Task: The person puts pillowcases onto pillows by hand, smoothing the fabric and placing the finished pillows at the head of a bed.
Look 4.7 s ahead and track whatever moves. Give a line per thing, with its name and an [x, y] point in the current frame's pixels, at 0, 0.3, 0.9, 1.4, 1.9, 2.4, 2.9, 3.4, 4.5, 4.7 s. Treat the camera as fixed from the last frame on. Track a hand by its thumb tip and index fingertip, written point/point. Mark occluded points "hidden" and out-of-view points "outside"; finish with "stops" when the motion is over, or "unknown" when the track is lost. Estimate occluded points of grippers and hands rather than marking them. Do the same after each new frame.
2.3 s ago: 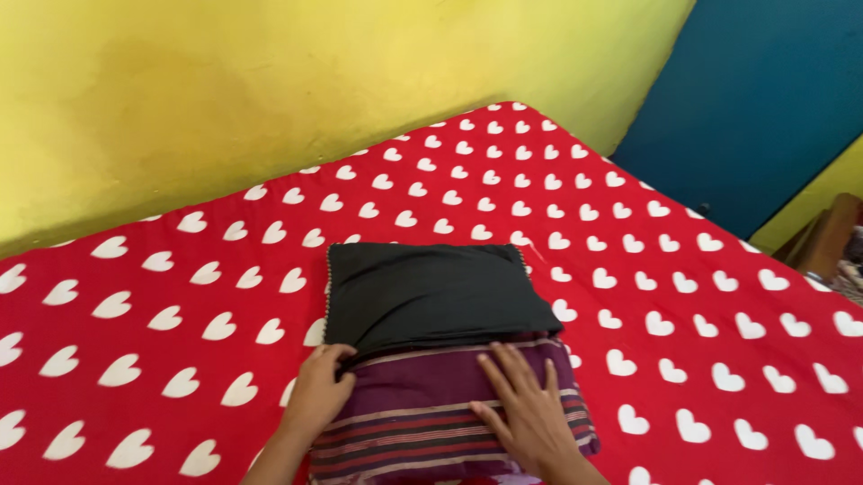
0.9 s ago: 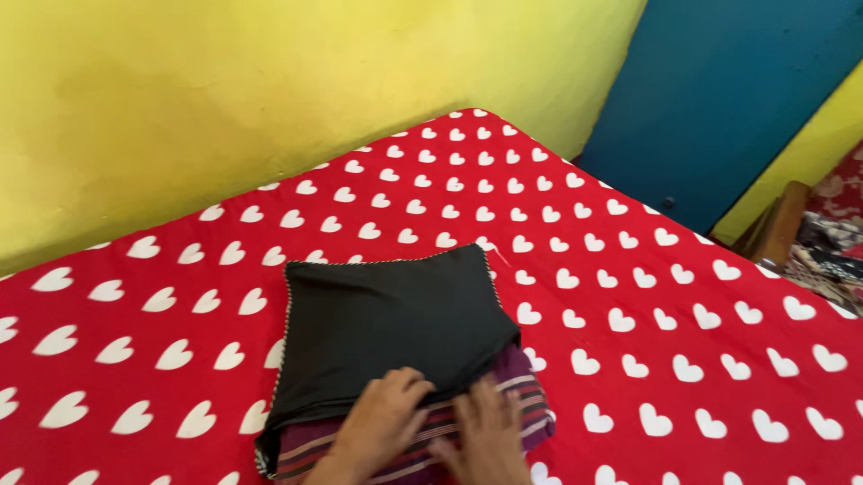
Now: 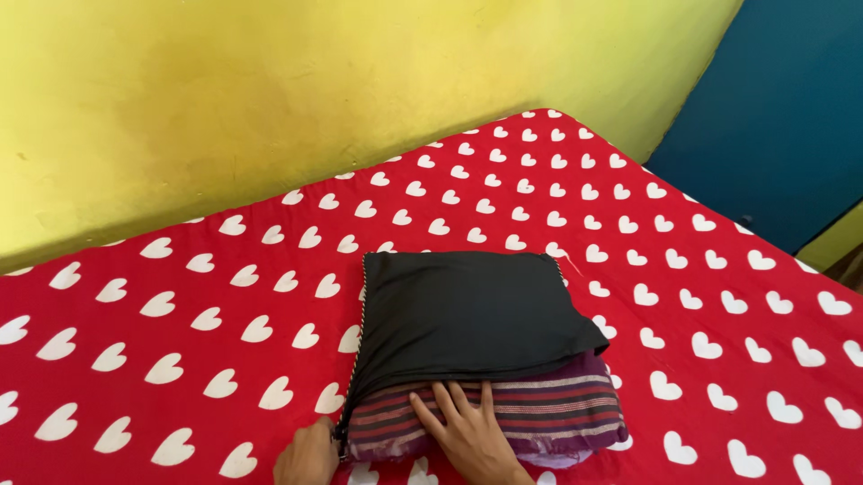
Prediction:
purple striped pillow: [483, 415] [512, 413] [564, 410] [606, 403] [510, 401] [554, 398] [542, 398] [529, 369] [535, 414] [535, 414]
left hand: [335, 442]/[328, 432] [362, 405]/[364, 376] [490, 377]/[509, 344] [528, 370]/[531, 355] [523, 390]/[535, 382] [391, 406]/[401, 395] [418, 421]/[417, 371] [413, 365]/[421, 336] [421, 461]/[418, 453] [391, 443]/[393, 439]
right hand: [438, 430]/[415, 393] [471, 451]/[475, 393] [539, 410]/[597, 383] [534, 420]/[585, 378] [541, 413]/[578, 365] [484, 442]/[436, 418] [476, 415]/[431, 395] [448, 437]/[447, 391] [582, 473]/[586, 469] [583, 458]/[588, 458]

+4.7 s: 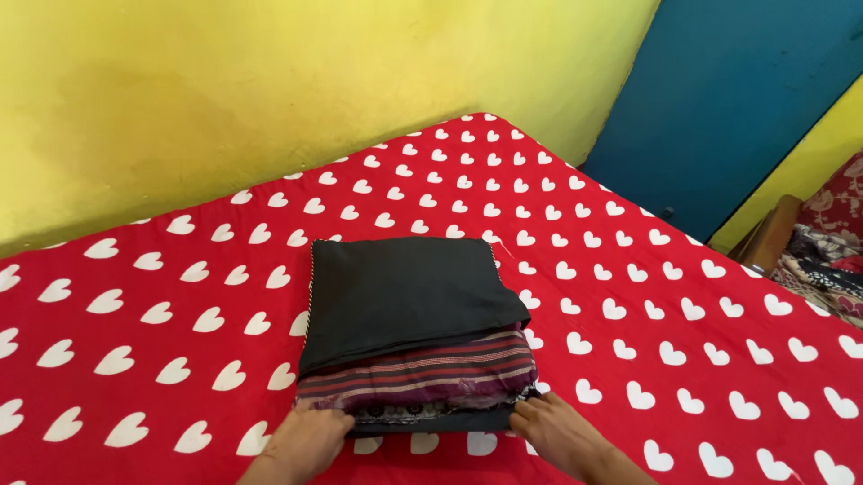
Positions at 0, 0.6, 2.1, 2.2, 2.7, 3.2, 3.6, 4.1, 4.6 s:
black and white patterned pillowcase: [409, 310] [406, 305] [404, 336] [402, 337] [411, 339] [407, 338] [410, 334] [402, 329] [410, 269]
purple striped pillow: [418, 373] [418, 373] [418, 373] [418, 373] [418, 373] [418, 373] [356, 350] [343, 338] hidden
left hand: [338, 438]/[340, 435] [294, 418]/[295, 407] [437, 394]/[451, 389] [449, 387]/[456, 385] [435, 373]/[431, 372] [425, 365]/[429, 361] [445, 394]/[438, 375] [417, 378]/[418, 342] [405, 249]/[397, 234]
right hand: [520, 433]/[524, 432] [513, 417]/[513, 417] [503, 368]/[501, 367] [504, 365]/[501, 365] [516, 353]/[521, 353] [510, 356]/[545, 351] [512, 351]/[525, 366] [497, 322]/[499, 335] [552, 213]/[527, 225]

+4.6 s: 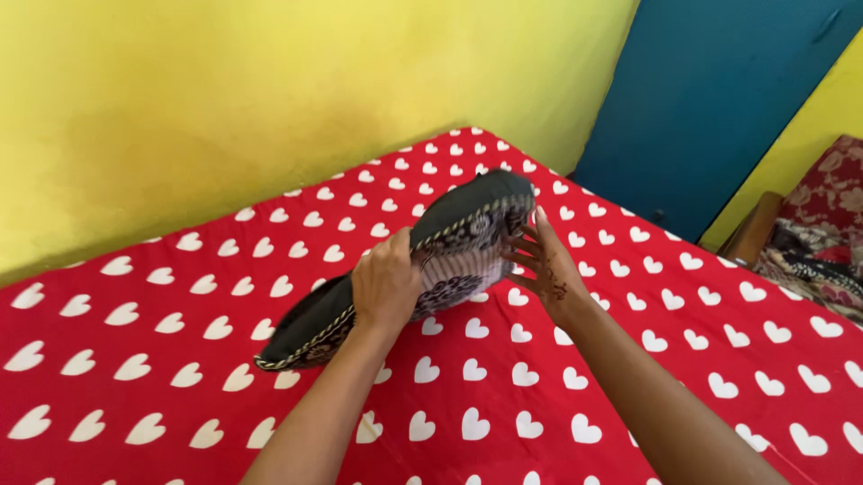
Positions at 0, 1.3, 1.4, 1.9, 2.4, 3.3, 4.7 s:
black and white patterned pillowcase: [418, 269] [457, 363] [460, 362] [435, 358] [439, 360] [441, 353] [442, 349]
left hand: [413, 251]/[405, 239] [358, 358]/[345, 365] [350, 358]/[340, 359] [341, 335]/[322, 315] [416, 363]/[402, 324] [428, 419]/[418, 370] [350, 457]/[347, 403]
right hand: [540, 213]/[519, 227] [537, 353]/[556, 355] [537, 351]/[556, 353] [509, 353]/[531, 336] [483, 374]/[486, 338] [481, 409]/[487, 365] [537, 456]/[533, 396]

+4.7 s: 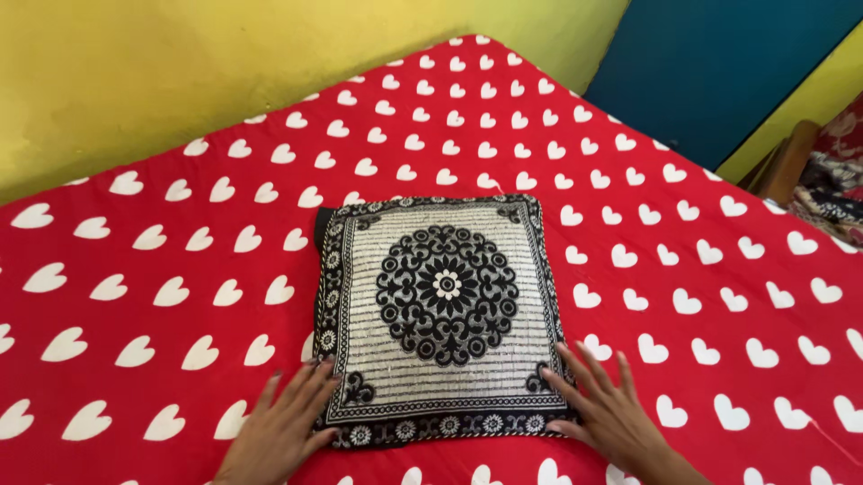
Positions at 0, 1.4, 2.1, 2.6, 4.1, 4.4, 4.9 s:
left hand: [339, 433]/[334, 375] [321, 310]/[311, 304] [316, 258]/[299, 248] [463, 248]/[460, 230] [385, 325]/[366, 286] [358, 327]/[326, 296] [425, 357]/[412, 310]
right hand: [550, 429]/[548, 366] [445, 323]/[447, 282] [465, 264]/[465, 238] [462, 239]/[449, 222] [517, 321]/[521, 289] [527, 309]/[538, 277] [501, 346]/[505, 304]

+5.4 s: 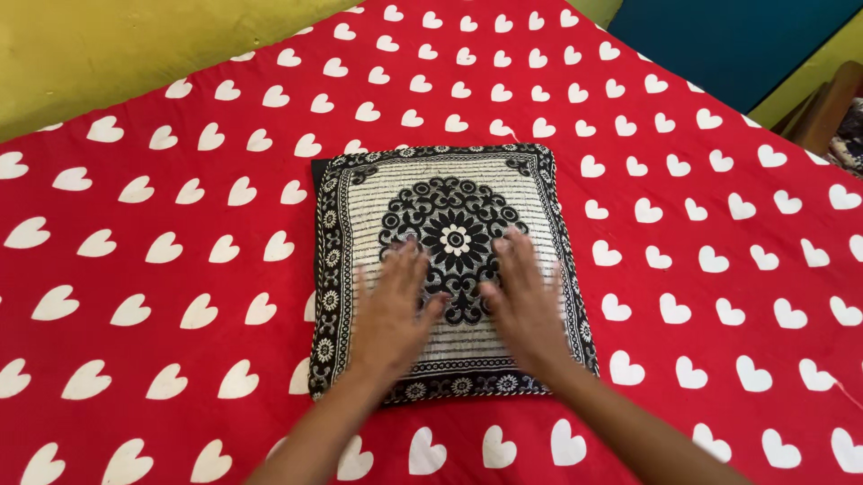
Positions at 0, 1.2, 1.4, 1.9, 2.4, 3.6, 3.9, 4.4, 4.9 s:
left hand: [445, 296]/[421, 250] [467, 352]/[461, 301] [467, 356]/[462, 301] [439, 394]/[428, 321] [333, 390]/[316, 322] [379, 305]/[349, 268] [415, 308]/[383, 259] [338, 309]/[300, 278] [397, 265]/[362, 227]
right hand: [491, 281]/[504, 238] [463, 345]/[462, 303] [461, 349]/[461, 304] [496, 414]/[486, 327] [581, 374]/[585, 306] [510, 310]/[520, 260] [444, 320]/[449, 269] [551, 317]/[555, 271] [496, 284]/[500, 235]

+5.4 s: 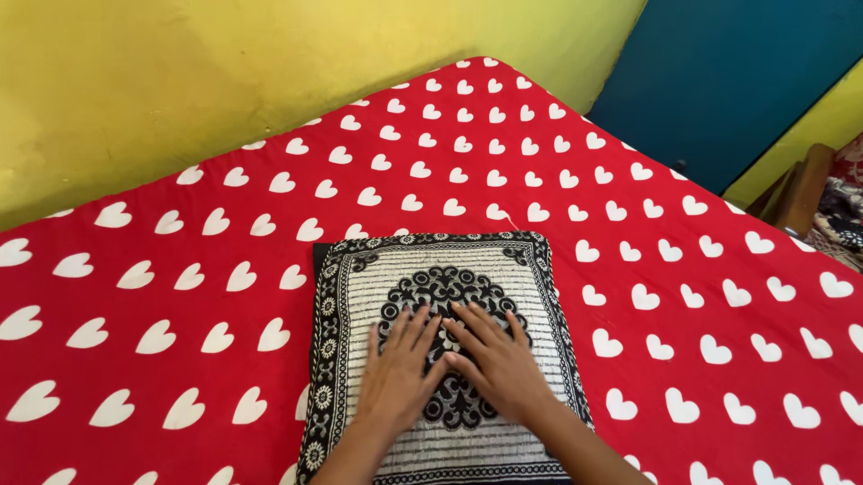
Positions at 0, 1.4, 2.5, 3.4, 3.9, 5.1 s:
black and white patterned pillowcase: [445, 354] [458, 382] [450, 370] [306, 337] outside outside
left hand: [445, 355]/[432, 315] [383, 285]/[361, 264] [426, 351]/[406, 311] [151, 378]/[112, 392] outside outside
right hand: [453, 355]/[449, 318] [496, 265]/[506, 248] [489, 359]/[493, 321] [377, 278]/[434, 236] outside outside

